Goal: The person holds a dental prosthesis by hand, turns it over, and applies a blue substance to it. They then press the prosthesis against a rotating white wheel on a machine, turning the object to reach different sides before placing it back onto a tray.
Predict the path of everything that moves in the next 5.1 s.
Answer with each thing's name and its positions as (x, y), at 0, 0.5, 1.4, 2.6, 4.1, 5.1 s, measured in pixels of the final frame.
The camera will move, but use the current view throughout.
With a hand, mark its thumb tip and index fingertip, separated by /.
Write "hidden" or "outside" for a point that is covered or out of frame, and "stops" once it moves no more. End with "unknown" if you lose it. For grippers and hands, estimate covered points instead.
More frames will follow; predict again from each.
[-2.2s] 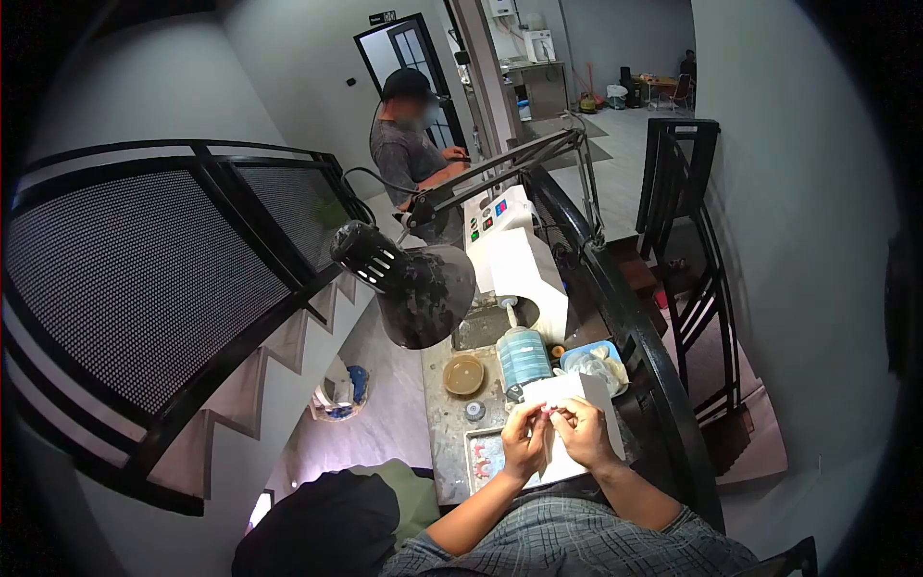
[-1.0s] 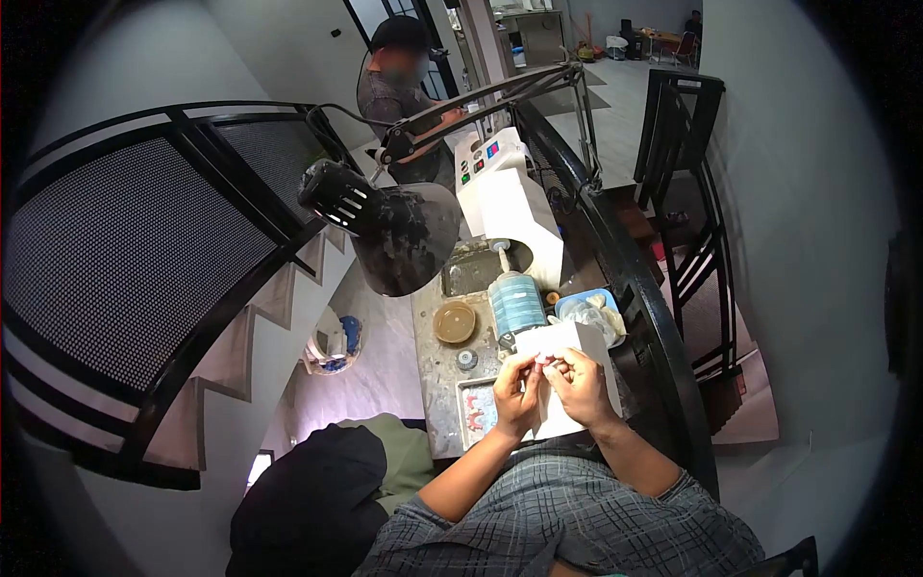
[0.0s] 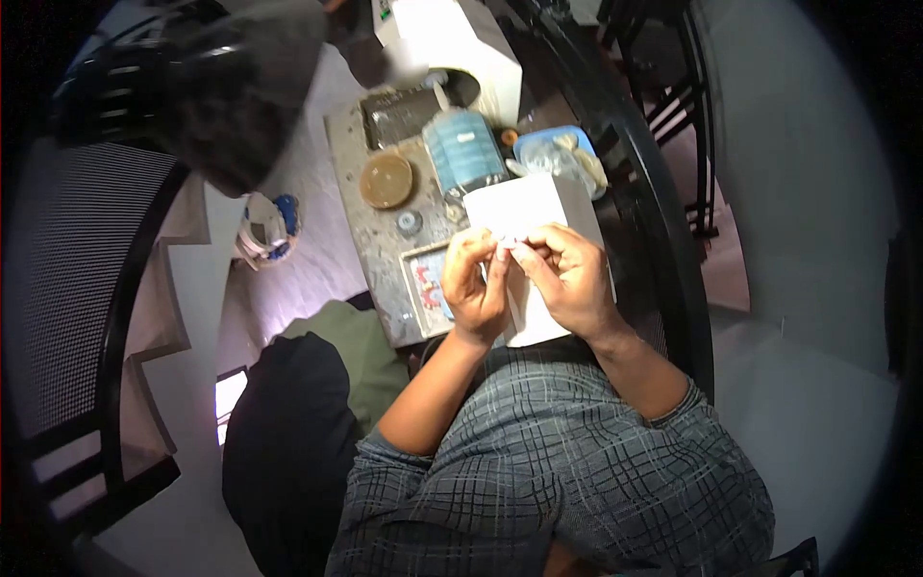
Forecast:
small pink dental prosthesis with white tooth: (508, 242) (507, 242) (507, 243) (416, 263) (475, 267) (476, 266)
left hand: (503, 248)/(498, 238) (504, 250)/(497, 235) (501, 251)/(498, 234) (406, 262)/(409, 259) (475, 268)/(474, 269) (475, 266)/(473, 267)
right hand: (522, 244)/(519, 239) (522, 240)/(520, 237) (519, 241)/(516, 233) (497, 262)/(505, 242) (510, 243)/(510, 244) (513, 244)/(511, 245)

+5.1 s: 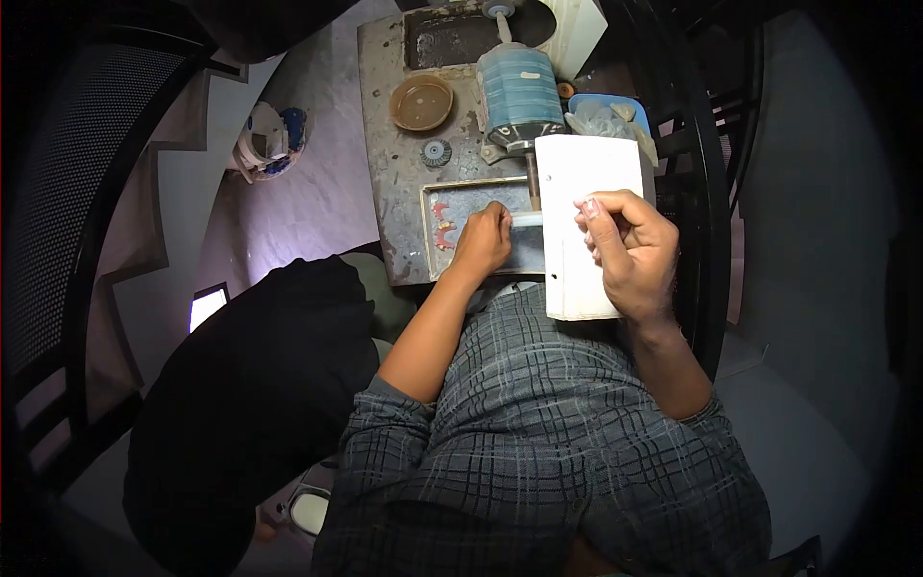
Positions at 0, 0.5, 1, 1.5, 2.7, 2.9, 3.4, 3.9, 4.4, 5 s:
small pink dental prosthesis with white tooth: (508, 215) (508, 215) (508, 216) (509, 216) (538, 222) (538, 222) (527, 226) (437, 245) (308, 244) (255, 210)
left hand: (507, 215)/(504, 215) (507, 215)/(504, 216) (506, 217)/(505, 218) (507, 215)/(505, 218) (526, 216)/(526, 204) (528, 218)/(528, 208) (517, 220)/(517, 213) (424, 240)/(427, 236) (303, 239)/(307, 235) (248, 204)/(252, 202)
right hand: (589, 207)/(583, 207) (587, 207)/(580, 208) (585, 206)/(582, 209) (588, 205)/(582, 207) (562, 235)/(562, 222) (561, 233)/(562, 223) (562, 231)/(564, 218) (573, 221)/(573, 205) (515, 231)/(527, 211) (467, 172)/(470, 136)

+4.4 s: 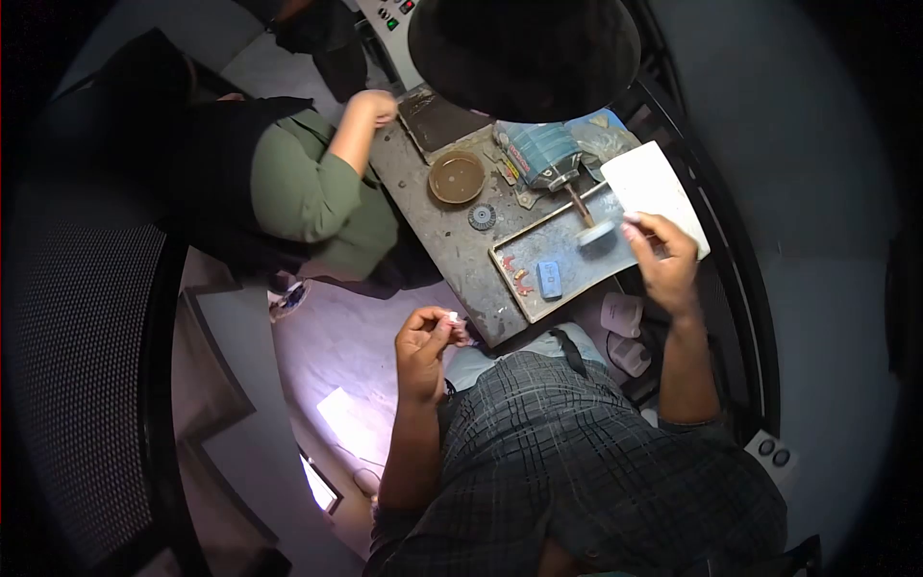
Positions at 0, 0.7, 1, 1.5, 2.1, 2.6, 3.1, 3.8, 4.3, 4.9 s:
small pink dental prosthesis with white tooth: (453, 319) (377, 310) (360, 287) (391, 184) (433, 198) (468, 194) (515, 192) (509, 193) (514, 185) hidden
left hand: (446, 316)/(447, 311) (366, 306)/(369, 303) (352, 281)/(354, 279) (387, 174)/(394, 173) (429, 184)/(437, 188) (469, 186)/(473, 192) (528, 199)/(524, 200) (522, 193)/(521, 195) (530, 188)/(527, 191) (562, 237)/(564, 233)
right hand: (629, 230)/(630, 213) (524, 219)/(512, 189) (526, 206)/(517, 183) (519, 208)/(519, 204) (611, 259)/(603, 245) (608, 266)/(593, 248) (590, 381)/(586, 357) (574, 400)/(572, 378) (570, 397)/(569, 376) (572, 389)/(571, 368)

